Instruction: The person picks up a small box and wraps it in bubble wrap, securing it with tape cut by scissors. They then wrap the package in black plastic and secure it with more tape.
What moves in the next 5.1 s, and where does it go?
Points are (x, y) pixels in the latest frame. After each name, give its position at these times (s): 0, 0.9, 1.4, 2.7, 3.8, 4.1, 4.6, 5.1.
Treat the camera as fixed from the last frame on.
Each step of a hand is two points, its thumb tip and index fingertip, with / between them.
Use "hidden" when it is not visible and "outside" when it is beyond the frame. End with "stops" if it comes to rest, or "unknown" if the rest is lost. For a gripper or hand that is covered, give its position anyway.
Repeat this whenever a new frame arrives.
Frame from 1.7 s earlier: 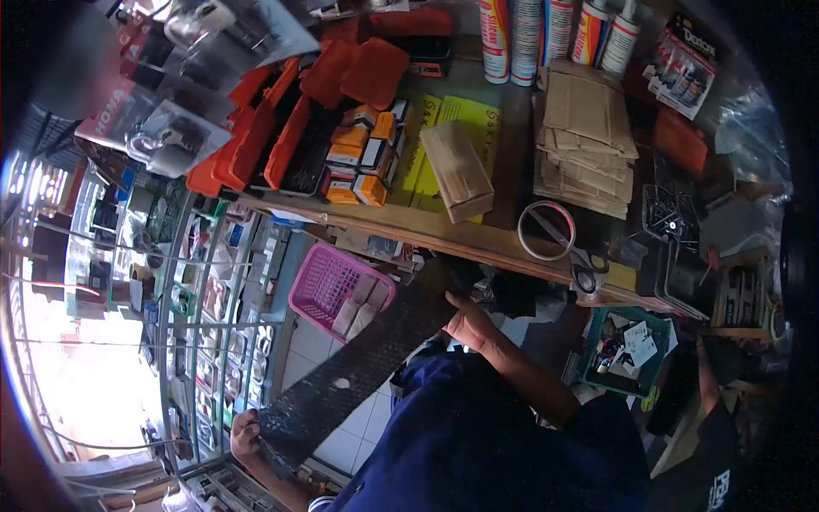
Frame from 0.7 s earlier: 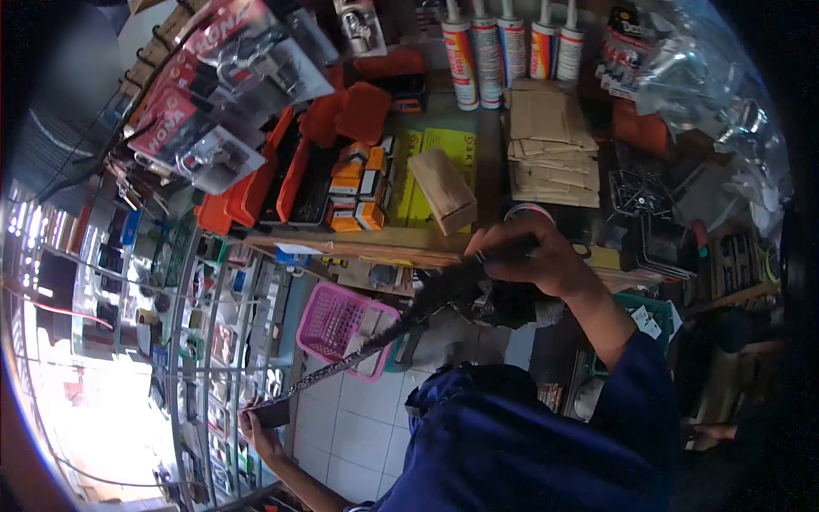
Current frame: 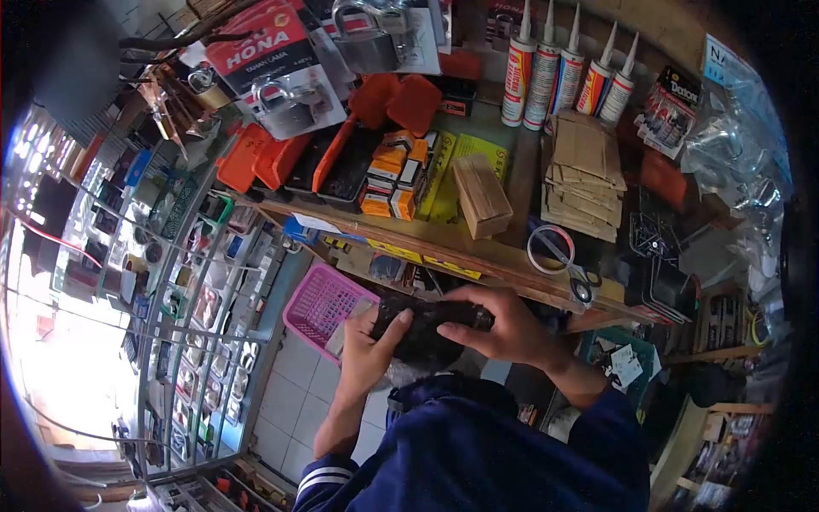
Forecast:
black bubble wrap strip: (429, 333) (455, 351) (475, 361) (436, 347) (466, 308) (486, 297) (451, 218) (461, 191)
left hand: (407, 311)/(414, 315) (449, 320)/(458, 324) (478, 338)/(483, 346) (425, 321)/(419, 319) (438, 312)/(439, 312) (484, 379)/(485, 321) (455, 326)/(448, 279) (421, 313)/(425, 304)
right hand: (444, 334)/(440, 302) (466, 340)/(470, 329) (487, 356)/(495, 353) (608, 298)/(603, 294) (480, 372)/(508, 316) (448, 363)/(458, 316) (483, 119)/(474, 96) (486, 63)/(515, 52)

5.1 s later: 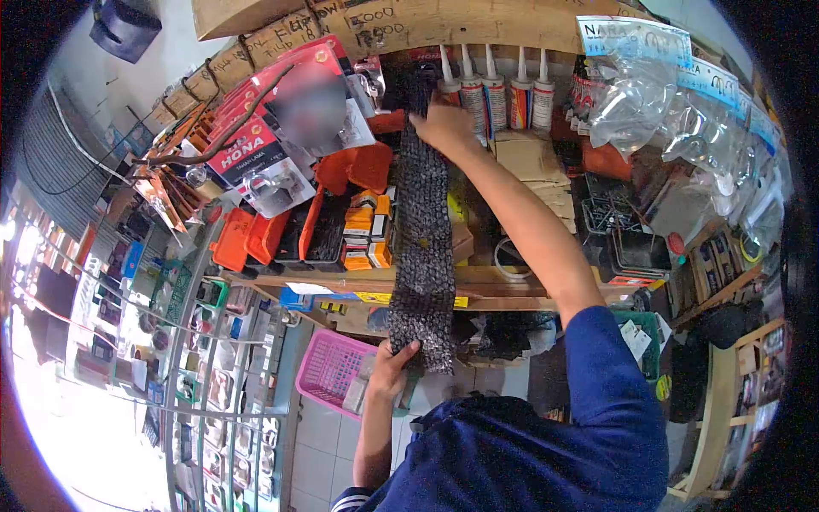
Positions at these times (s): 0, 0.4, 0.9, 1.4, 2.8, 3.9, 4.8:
black bubble wrap strip: (424, 230) (422, 230) (418, 228) (426, 270) (425, 223) (433, 223) (433, 222)
small brown cardboard box: (459, 238) (459, 238) (453, 227) (467, 238) (426, 258) (466, 268) hidden
left hand: (417, 343)/(419, 335) (408, 333)/(411, 318) (392, 333)/(397, 325) (416, 348)/(419, 339) (404, 344)/(390, 315) (433, 247)/(422, 238) (435, 232)/(417, 229)
right hand: (420, 113)/(442, 95) (453, 259)/(462, 217) (447, 251)/(456, 211) (493, 268)/(486, 224) (460, 283)/(438, 252) (477, 295)/(467, 243) (475, 238)/(475, 221)

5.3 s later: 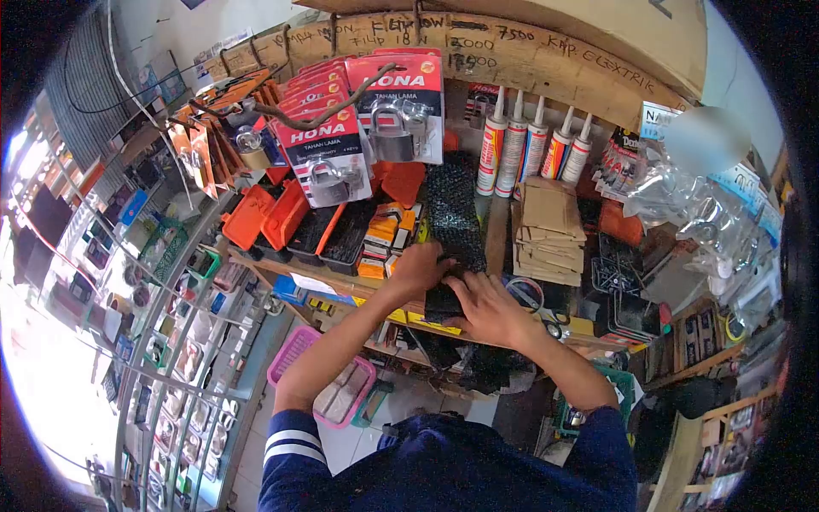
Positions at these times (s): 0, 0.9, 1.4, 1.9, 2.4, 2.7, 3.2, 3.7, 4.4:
black bubble wrap strip: (454, 243) (455, 259) (453, 248) (459, 252) (467, 261) (456, 253) (468, 261) (463, 266) (454, 263)
left hand: (452, 260)/(435, 249) (474, 216)/(461, 210) (477, 213)/(470, 217) (470, 192)/(468, 216) (471, 191)/(469, 223) (469, 188)/(468, 222) (476, 187)/(475, 214) (483, 192)/(469, 223) (460, 246)/(462, 237)
right hand: (451, 320)/(454, 281) (459, 285)/(477, 261) (448, 306)/(455, 263) (452, 273)/(456, 247) (453, 259)/(466, 256) (448, 268)/(454, 241) (455, 253)/(464, 238) (459, 277)/(462, 245) (457, 293)/(462, 241)

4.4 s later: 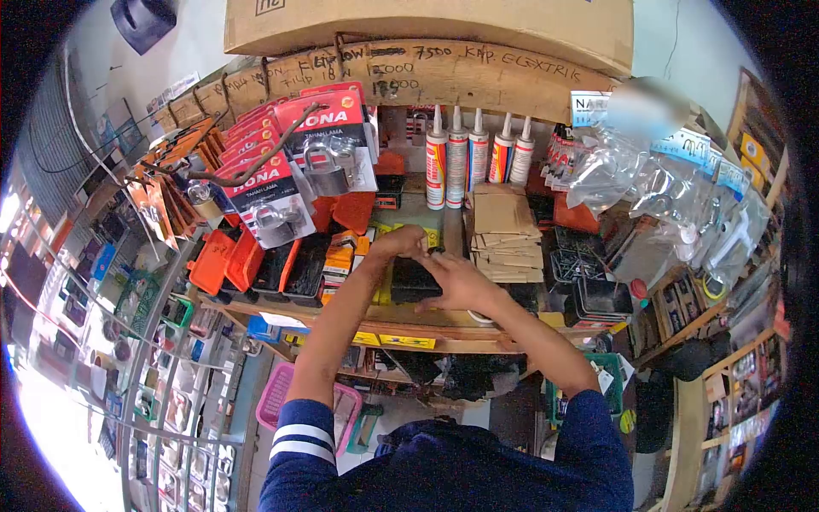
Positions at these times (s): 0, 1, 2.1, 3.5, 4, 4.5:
roll of clear tape: (482, 314) (482, 314) (494, 303) (477, 324) (473, 340) (458, 366)
left hand: (419, 262)/(420, 254) (419, 265)/(422, 262) (422, 294)/(433, 278) (459, 345)/(443, 317) (455, 363)/(439, 333) (435, 381)/(428, 355)
right hand: (420, 309)/(417, 259) (420, 305)/(409, 264) (490, 311)/(493, 292) (476, 366)/(474, 355) (472, 377)/(474, 370) (460, 405)/(462, 394)

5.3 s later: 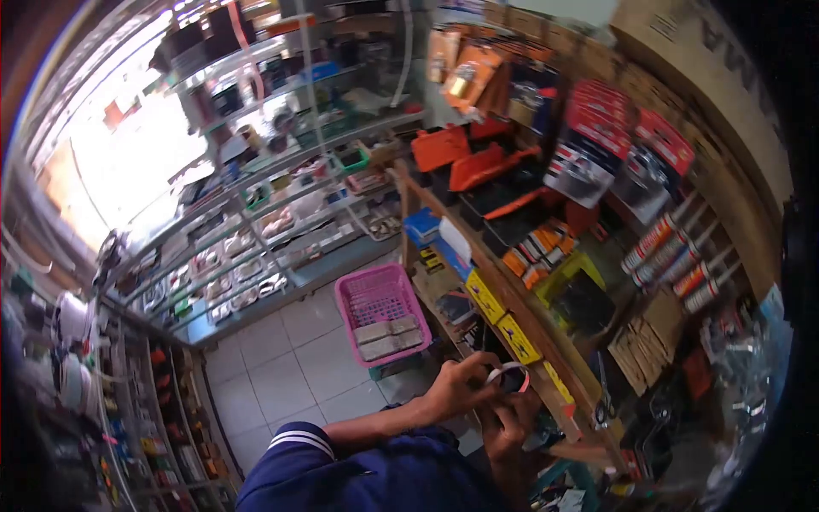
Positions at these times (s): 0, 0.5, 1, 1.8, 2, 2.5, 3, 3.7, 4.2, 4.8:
roll of clear tape: (508, 380) (465, 389) (408, 377) (381, 345) (373, 338) (389, 331) (391, 314) (424, 381) (451, 405) (455, 405)
left hand: (494, 380)/(492, 362) (452, 392)/(448, 374) (412, 386)/(393, 379) (381, 353)/(370, 341) (380, 349)/(372, 332) (378, 339)/(375, 329) (393, 300)/(384, 297) (417, 355)/(425, 348) (458, 390)/(468, 389) (471, 395)/(477, 386)
right hand: (480, 402)/(489, 394) (464, 387)/(471, 364) (412, 379)/(411, 368) (386, 361)/(378, 342) (378, 352)/(372, 333) (390, 333)/(385, 316) (400, 297)/(401, 290) (429, 375)/(427, 364) (556, 409)/(564, 399) (610, 413)/(617, 399)

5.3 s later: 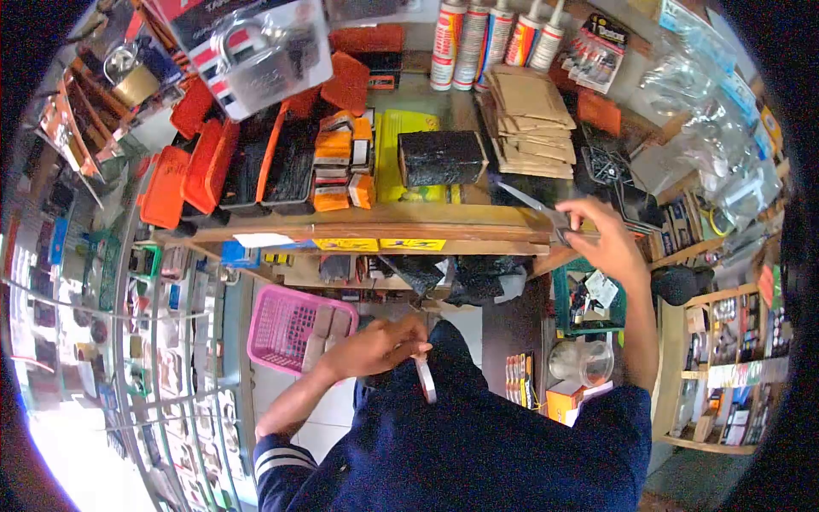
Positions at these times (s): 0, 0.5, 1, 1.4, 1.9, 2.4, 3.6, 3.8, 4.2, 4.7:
roll of clear tape: (425, 379) (431, 378) (427, 377) (424, 383) (424, 386) (422, 385) (427, 363) (419, 361) (392, 351) (383, 317)
black-handled scissors: (548, 214) (503, 320) (486, 357) (461, 364) (448, 363) (443, 362) (544, 211) (539, 203) (533, 201) (524, 199)
left hand: (427, 348)/(421, 339) (434, 343)/(430, 337) (430, 340)/(427, 336) (429, 349)/(424, 345) (429, 352)/(438, 334) (429, 351)/(435, 335) (442, 388)/(419, 328) (439, 383)/(404, 329) (423, 371)/(369, 322) (435, 329)/(361, 313)
right hand: (572, 240)/(562, 209) (503, 354)/(482, 318) (499, 387)/(477, 354) (488, 395)/(463, 364) (470, 400)/(451, 364) (467, 399)/(445, 362) (548, 242)/(557, 202) (544, 231)/(551, 198) (546, 225)/(544, 199) (402, 335)/(406, 307)

